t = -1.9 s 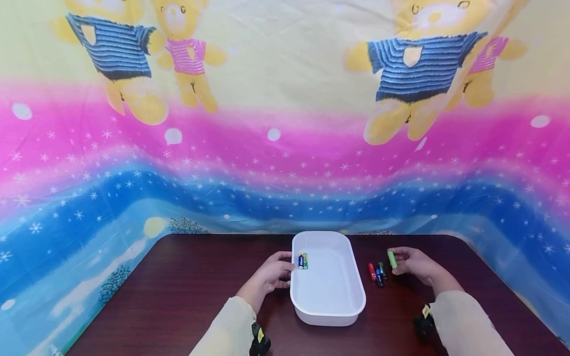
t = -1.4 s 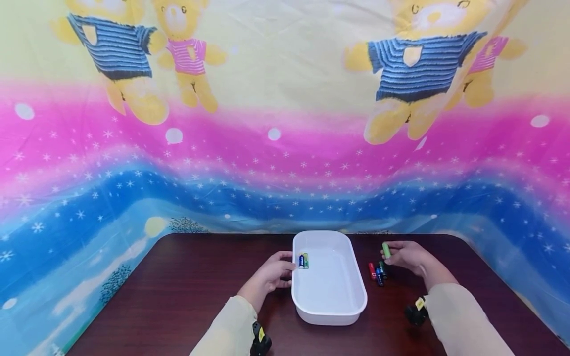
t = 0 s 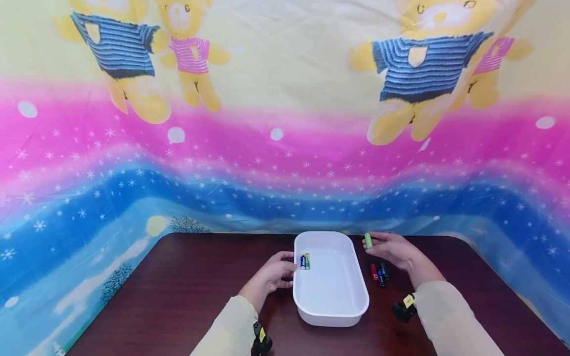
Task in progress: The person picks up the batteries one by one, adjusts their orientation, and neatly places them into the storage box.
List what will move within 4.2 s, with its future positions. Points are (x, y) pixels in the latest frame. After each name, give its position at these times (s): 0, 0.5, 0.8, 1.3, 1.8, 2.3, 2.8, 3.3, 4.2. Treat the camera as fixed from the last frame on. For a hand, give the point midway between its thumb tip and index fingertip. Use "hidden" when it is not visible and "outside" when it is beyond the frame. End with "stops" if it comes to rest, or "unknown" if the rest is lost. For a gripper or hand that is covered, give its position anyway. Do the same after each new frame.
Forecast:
light green battery: (368, 240) (357, 235) (349, 233) (341, 232) (333, 232) (326, 234) (323, 238) (319, 240) (314, 252)
right hand: (371, 241) (361, 236) (353, 234) (344, 233) (337, 234) (330, 236) (325, 240) (321, 242) (316, 255)

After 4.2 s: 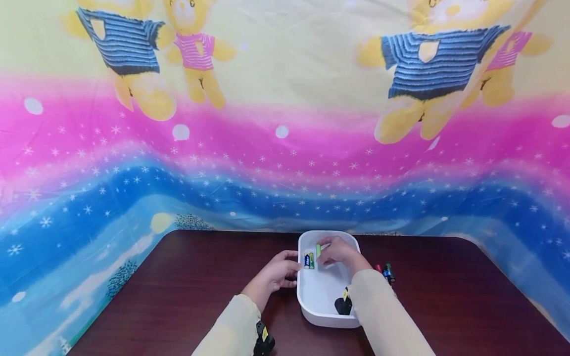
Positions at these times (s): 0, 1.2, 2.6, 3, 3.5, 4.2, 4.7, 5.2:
right hand: (321, 255) (319, 263) (319, 261) (322, 257) (342, 231) (391, 256) (400, 273) (395, 274)

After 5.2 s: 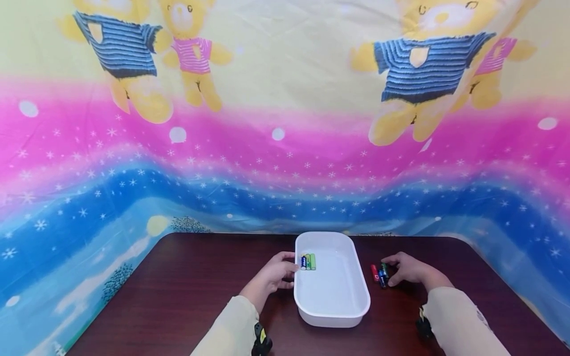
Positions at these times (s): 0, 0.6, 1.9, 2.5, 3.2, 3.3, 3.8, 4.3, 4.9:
dark green and black battery: (385, 270) (385, 270) (381, 246) (361, 227) (339, 228) (337, 229) (335, 235) (332, 255) (329, 259)
right hand: (390, 274) (390, 275) (383, 248) (363, 227) (341, 229) (339, 230) (338, 237) (335, 257) (333, 263)

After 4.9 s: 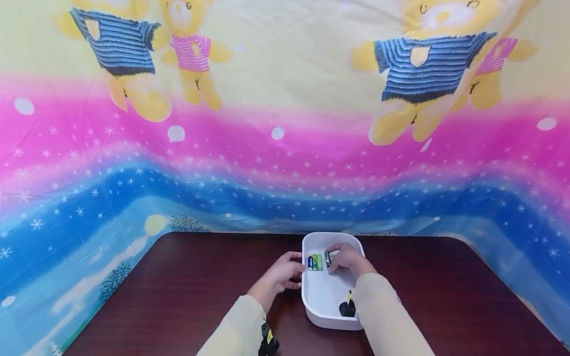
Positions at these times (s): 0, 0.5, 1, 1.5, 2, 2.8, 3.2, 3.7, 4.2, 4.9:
right hand: (332, 263) (330, 264) (328, 265) (332, 263) (336, 258) (336, 240) (372, 247) (378, 277) (375, 279) (377, 272)

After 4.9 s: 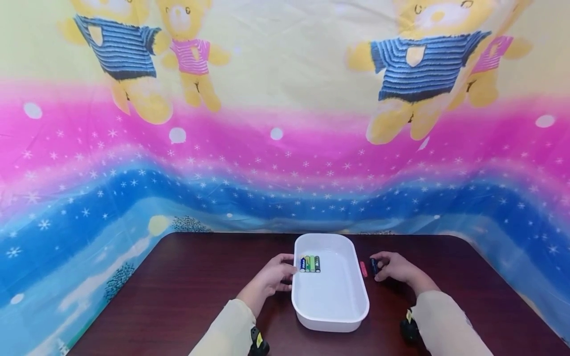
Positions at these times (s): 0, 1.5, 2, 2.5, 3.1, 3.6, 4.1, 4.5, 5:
dark blue battery: (374, 267) (362, 237) (351, 233) (340, 233) (332, 236) (328, 242) (325, 249) (323, 258) (322, 263)
right hand: (377, 270) (367, 239) (356, 234) (345, 234) (336, 237) (331, 244) (328, 251) (328, 261) (327, 266)

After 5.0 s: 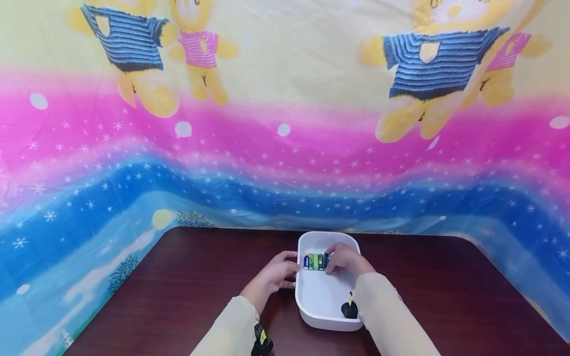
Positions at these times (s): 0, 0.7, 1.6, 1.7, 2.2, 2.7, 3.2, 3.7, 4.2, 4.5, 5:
red battery: (368, 268) (368, 268) (368, 268) (368, 268) (368, 268) (367, 268) (370, 264) (367, 242) (353, 232) (347, 232) (343, 237)
right hand: (330, 264) (331, 264) (374, 256) (375, 264) (370, 272) (369, 272) (372, 268) (369, 244) (355, 234) (350, 234) (345, 239)

